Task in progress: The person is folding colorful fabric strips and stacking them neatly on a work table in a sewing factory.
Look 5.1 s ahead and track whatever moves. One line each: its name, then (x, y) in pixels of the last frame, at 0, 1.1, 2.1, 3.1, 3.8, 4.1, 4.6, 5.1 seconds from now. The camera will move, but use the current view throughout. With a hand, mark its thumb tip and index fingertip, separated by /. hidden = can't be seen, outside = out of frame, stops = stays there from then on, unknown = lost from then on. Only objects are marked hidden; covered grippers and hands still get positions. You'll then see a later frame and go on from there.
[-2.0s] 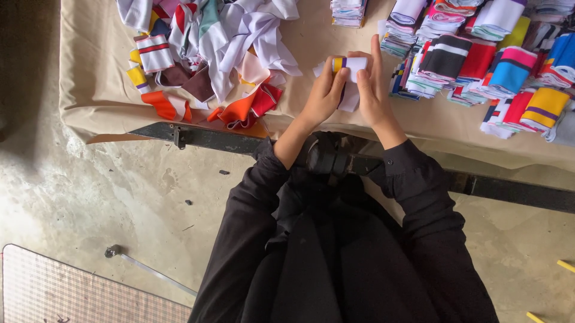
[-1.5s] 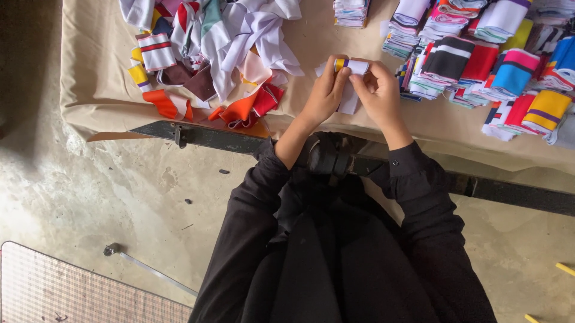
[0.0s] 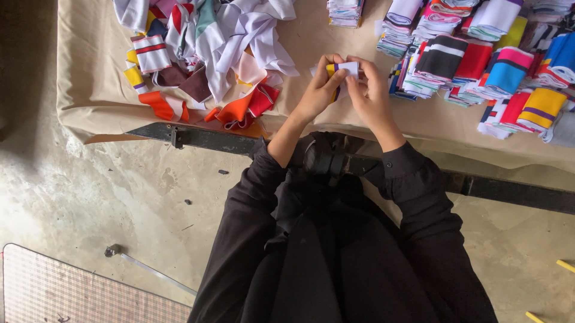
white fabric strip with yellow and purple stripes: (342, 71) (343, 61) (331, 62) (359, 94) (484, 63) (484, 61) (498, 82) (489, 77)
left hand: (342, 69)/(343, 65) (341, 66)/(336, 42) (329, 69)/(331, 60) (357, 102)/(361, 91) (355, 91)/(362, 81) (355, 88)/(363, 82) (353, 84)/(361, 79) (349, 83)/(360, 79)
right hand: (348, 76)/(347, 59) (352, 68)/(356, 52) (345, 64)/(345, 39) (360, 106)/(369, 94) (497, 60)/(505, 56) (498, 59)/(504, 56) (509, 86)/(530, 77) (504, 84)/(511, 77)

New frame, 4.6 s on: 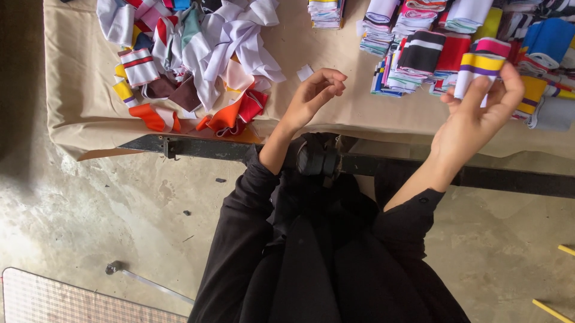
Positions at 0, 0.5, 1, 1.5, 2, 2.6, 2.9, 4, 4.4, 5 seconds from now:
white fabric strip with yellow and purple stripes: (475, 75) (466, 71) (462, 70) (458, 67) (456, 61) stops
white fabric strip with red stripe: (139, 67) (139, 67) (139, 67) (139, 67) (139, 67) (139, 67) (139, 67) (139, 67) (139, 67) (180, 55)
left hand: (336, 86)/(344, 81) (332, 85)/(343, 81) (333, 86)/(343, 81) (335, 88)/(344, 83) (336, 91)/(346, 84) (336, 92)/(346, 85) (337, 92)/(346, 85) (239, 58)/(217, 47) (179, 51)/(157, 50) (213, 46)/(210, 39)
right hand: (484, 79)/(503, 69) (479, 77)/(485, 70) (465, 84)/(476, 81) (456, 85)/(466, 85) (454, 78)/(462, 79) (451, 80)/(459, 83) (453, 92)/(458, 93) (360, 92)/(346, 89) (343, 92)/(331, 90) (341, 88)/(328, 85)

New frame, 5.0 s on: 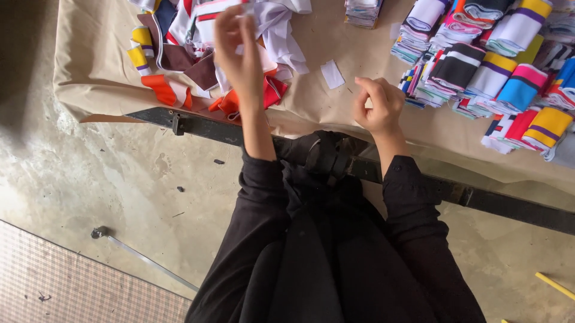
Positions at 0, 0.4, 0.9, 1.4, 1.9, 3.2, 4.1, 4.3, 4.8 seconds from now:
white fabric strip with red stripe: (214, 22) (346, 105) (358, 98) (336, 80) (353, 92) (354, 90) (361, 88) (363, 93) (367, 99)
left hand: (248, 19)/(245, 11) (353, 91)/(367, 94) (334, 51)/(351, 77) (332, 40)/(337, 28) (356, 63)/(357, 80) (360, 56)/(365, 62) (360, 76)/(365, 41) (361, 72)/(365, 42) (349, 76)/(354, 82)
right hand: (371, 85)/(358, 80) (339, 83)/(345, 68) (348, 90)/(352, 71) (346, 128)/(322, 116) (352, 89)/(358, 78) (360, 81)/(368, 71) (372, 75)/(370, 72) (373, 77)/(373, 71) (386, 72)/(381, 82)

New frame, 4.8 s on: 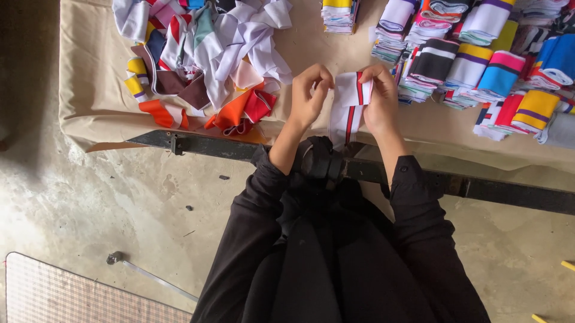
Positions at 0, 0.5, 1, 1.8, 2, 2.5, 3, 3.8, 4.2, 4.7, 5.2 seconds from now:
left hand: (329, 81)/(335, 86) (343, 75)/(344, 84) (344, 72)/(343, 69) (341, 70)/(341, 72) (347, 76)/(344, 70) (348, 82)/(336, 48) (342, 77)/(353, 79) (338, 69)/(342, 77) (336, 67)/(339, 79) (346, 78)/(345, 71) (340, 81)/(344, 66)
right hand: (367, 74)/(364, 83) (370, 72)/(366, 81) (374, 73)/(370, 77) (366, 69)/(360, 67) (369, 68)/(362, 66) (355, 77)/(359, 71) (360, 79)/(358, 79) (364, 82)/(352, 59) (348, 81)/(364, 51) (356, 76)/(353, 75) (356, 81)/(351, 76)

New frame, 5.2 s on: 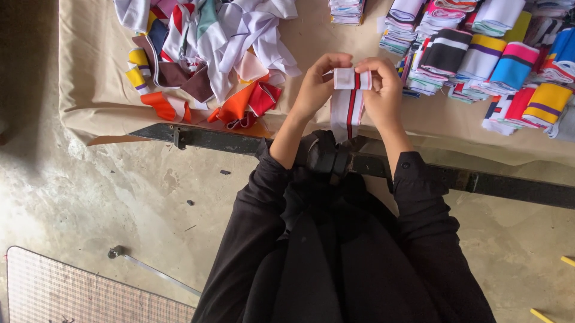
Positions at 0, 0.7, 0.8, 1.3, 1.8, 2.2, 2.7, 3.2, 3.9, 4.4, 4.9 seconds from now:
white fabric strip with red stripe: (349, 94) (344, 92) (343, 91) (345, 93) (350, 88) (348, 94) (348, 87) (348, 88) (346, 78) stops
left hand: (346, 76)/(350, 60) (339, 63)/(327, 77) (339, 63)/(333, 76) (341, 67)/(338, 77) (329, 55)/(347, 69) (336, 68)/(345, 57) (334, 56)/(336, 72) (336, 64)/(343, 63) (341, 66)/(343, 55) (343, 59)/(341, 70) (328, 49)/(346, 70)
right hand: (362, 75)/(358, 71) (364, 70)/(368, 46) (352, 75)/(358, 55) (355, 76)/(355, 64) (359, 72)/(360, 65) (363, 75)/(355, 57) (359, 70)/(358, 70) (364, 65)/(357, 62) (358, 70)/(361, 47) (358, 67)/(354, 61) (366, 66)/(361, 63)

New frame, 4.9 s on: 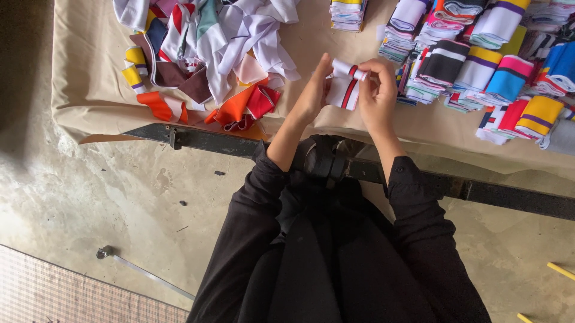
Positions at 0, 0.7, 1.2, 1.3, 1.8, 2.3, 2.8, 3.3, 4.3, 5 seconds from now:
white fabric strip with red stripe: (345, 84) (345, 77) (344, 78) (344, 78) (343, 63) (335, 48) stops
left hand: (328, 55)/(345, 76) (335, 76)/(342, 45) (343, 65)/(338, 43) (343, 65)/(340, 45) (342, 62)/(321, 38) (326, 52)/(307, 32) (329, 51)/(313, 30) (320, 48)/(310, 32) (315, 51)/(316, 31) (297, 46)/(294, 26)
right hand: (365, 73)/(360, 70) (355, 75)/(362, 56) (346, 82)/(348, 76) (348, 80)/(349, 75) (349, 71)/(352, 68) (343, 59)/(348, 57) (348, 56)/(350, 57) (345, 44)/(339, 61) unknown

